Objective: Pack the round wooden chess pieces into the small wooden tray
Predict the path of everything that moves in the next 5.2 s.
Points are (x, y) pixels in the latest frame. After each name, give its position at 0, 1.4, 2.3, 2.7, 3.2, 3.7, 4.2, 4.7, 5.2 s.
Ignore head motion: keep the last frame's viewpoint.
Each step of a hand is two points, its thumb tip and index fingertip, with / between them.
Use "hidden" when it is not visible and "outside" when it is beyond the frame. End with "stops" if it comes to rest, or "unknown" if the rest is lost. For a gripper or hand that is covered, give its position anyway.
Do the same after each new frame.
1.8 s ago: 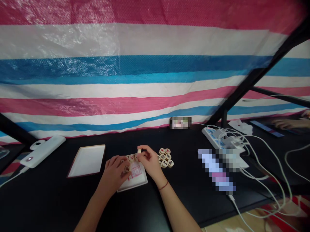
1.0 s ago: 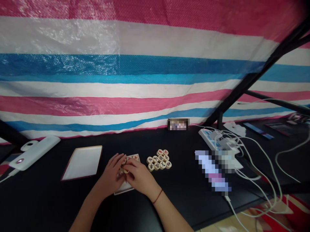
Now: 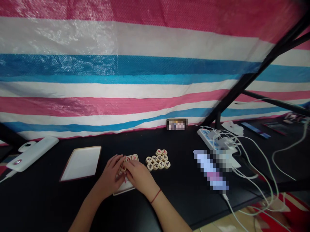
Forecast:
round wooden chess piece, red character: (159, 152) (142, 152) (122, 161) (131, 170) (132, 171) hidden hidden hidden hidden
round wooden chess piece, red character: hidden (141, 154) (140, 158) (141, 159) (140, 159) (136, 161) (132, 169) (129, 168) hidden
round wooden chess piece, red character: (164, 152) (164, 152) (164, 152) (164, 152) (164, 152) (164, 152) (164, 152) (164, 152) (155, 154)
left hand: (122, 172)/(126, 158) (128, 167)/(127, 152) (124, 163)/(124, 161) (130, 169)/(131, 168) (131, 170)/(134, 170) (131, 171)/(132, 156) (128, 173)/(130, 156) (128, 174)/(130, 158) (131, 169)/(138, 159)
right hand: (128, 171)/(123, 170) (139, 150)/(139, 148) (140, 151)/(139, 150) (140, 151)/(139, 150) (140, 152)/(139, 151) (137, 163)/(132, 160) (132, 171)/(129, 171) (133, 172)/(132, 172) (161, 149)/(163, 147)

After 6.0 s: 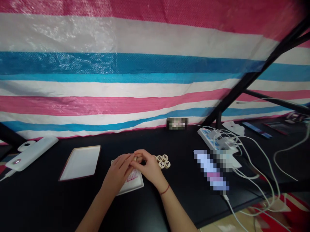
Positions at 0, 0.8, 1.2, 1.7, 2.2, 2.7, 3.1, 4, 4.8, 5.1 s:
round wooden chess piece, red character: (137, 158) (137, 167) (137, 169) hidden hidden hidden hidden hidden hidden hidden
round wooden chess piece, red character: (139, 160) (144, 154) (143, 155) (141, 157) (137, 169) (135, 166) stops
left hand: (133, 166)/(135, 155) (137, 168)/(138, 167) (136, 169)/(137, 168) (135, 170)/(137, 164) (131, 168)/(134, 157) (130, 169)/(133, 157) (129, 170)/(134, 159) (131, 170)/(134, 157) (125, 174)/(126, 156) (122, 173)/(124, 157)
right hand: (131, 163)/(132, 155) (141, 154)/(142, 152) (140, 156)/(140, 153) (139, 159)/(139, 155) (137, 173)/(134, 171) (138, 168)/(135, 169) (136, 173)/(135, 171) (157, 153)/(154, 152) (147, 162)/(144, 158) (143, 157)/(140, 155)

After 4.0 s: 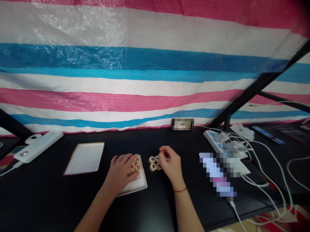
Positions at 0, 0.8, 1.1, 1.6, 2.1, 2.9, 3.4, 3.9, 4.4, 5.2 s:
round wooden chess piece, black character: (152, 160) hidden hidden (122, 166) (118, 178) (119, 178) (120, 178) hidden hidden hidden
round wooden chess piece, black character: hidden hidden hidden (124, 164) (134, 157) (136, 158) (137, 158) (133, 162) (129, 170) (118, 180)
left hand: (135, 168)/(137, 156) (128, 171)/(130, 154) (125, 171)/(127, 155) (123, 170)/(127, 158) (119, 180)/(119, 177) (136, 179)/(137, 172) (117, 178)/(123, 176) (120, 184)/(122, 181) (119, 181)/(122, 176) (111, 174)/(115, 172)
right hand: (162, 153)/(158, 151) (150, 161)/(147, 157) (147, 156)/(144, 154) (121, 167)/(123, 163) (133, 158)/(134, 156) (133, 160)/(133, 157) (134, 160)/(134, 157) (130, 165)/(131, 161) (129, 175)/(126, 171) (123, 184)/(121, 182)

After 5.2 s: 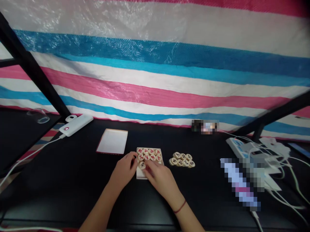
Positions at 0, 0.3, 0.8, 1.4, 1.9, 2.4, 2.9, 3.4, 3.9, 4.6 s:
round wooden chess piece, black character: (142, 165) (141, 165) hidden hidden hidden hidden hidden hidden (143, 158) (143, 158)
round wooden chess piece, black character: (177, 155) (177, 155) hidden hidden (155, 152) (146, 152) (148, 162) hidden hidden hidden
round wooden chess piece, black character: hidden hidden hidden hidden (158, 154) (163, 148) (165, 144) (150, 159) stops
left hand: (136, 159)/(139, 157) (137, 158)/(139, 159) (147, 177)/(151, 156) (149, 167)/(150, 149) (154, 152)/(157, 147) (149, 153)/(150, 149) (150, 162)/(151, 163) (144, 160)/(150, 150) (144, 160)/(149, 145) (142, 162)/(149, 146)
right hand: (146, 169)/(145, 168) (144, 169)/(142, 167) (175, 152)/(175, 150) (175, 152)/(174, 149) (157, 146)/(156, 147) (162, 150)/(160, 145) (166, 146)/(162, 144) (152, 159)/(152, 161) (151, 160)/(152, 163) (151, 164)/(150, 161)

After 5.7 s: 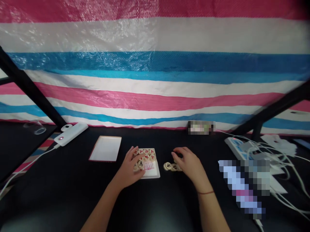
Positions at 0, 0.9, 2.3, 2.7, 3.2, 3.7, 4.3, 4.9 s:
round wooden chess piece, black character: hidden (154, 156) (155, 160) (148, 164) stops
round wooden chess piece, black character: (185, 160) (185, 160) (185, 160) (185, 160) (185, 160) (184, 159) (183, 158) (158, 158)
left hand: (141, 169)/(145, 156) (151, 162)/(153, 148) (151, 165)/(152, 151) (144, 166)/(148, 152) (144, 157)/(147, 152) (142, 157)/(147, 152) (149, 165)/(152, 153) (155, 162)/(158, 153)
right hand: (173, 153)/(172, 152) (156, 153)/(156, 152) (157, 163)/(153, 159) (152, 167)/(148, 167) (152, 168)/(149, 168) (165, 155)/(163, 154) (180, 157)/(181, 152) (156, 158)/(156, 153)

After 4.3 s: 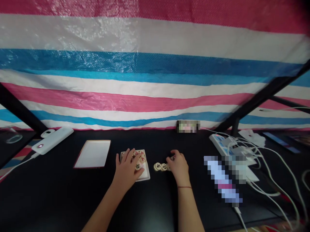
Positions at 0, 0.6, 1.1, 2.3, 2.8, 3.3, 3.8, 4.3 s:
round wooden chess piece, black character: (172, 158) (147, 160) (137, 165) (139, 168) (138, 167) hidden hidden hidden
round wooden chess piece, black character: hidden (149, 162) (154, 156) (146, 166) (145, 170) (145, 168) (145, 167) (144, 166)
left hand: (139, 168)/(142, 155) (145, 164)/(148, 155) (138, 166)/(141, 164) (141, 170)/(142, 168) (142, 170)/(141, 167) (141, 169)/(140, 167) (141, 170)/(137, 168) (140, 172)/(140, 155)
right hand: (170, 157)/(170, 152) (145, 161)/(145, 156) (152, 154)/(152, 153) (147, 170)/(144, 167) (145, 170)/(145, 171) (145, 171)/(145, 170) (146, 171)/(146, 170) (148, 166)/(149, 166)

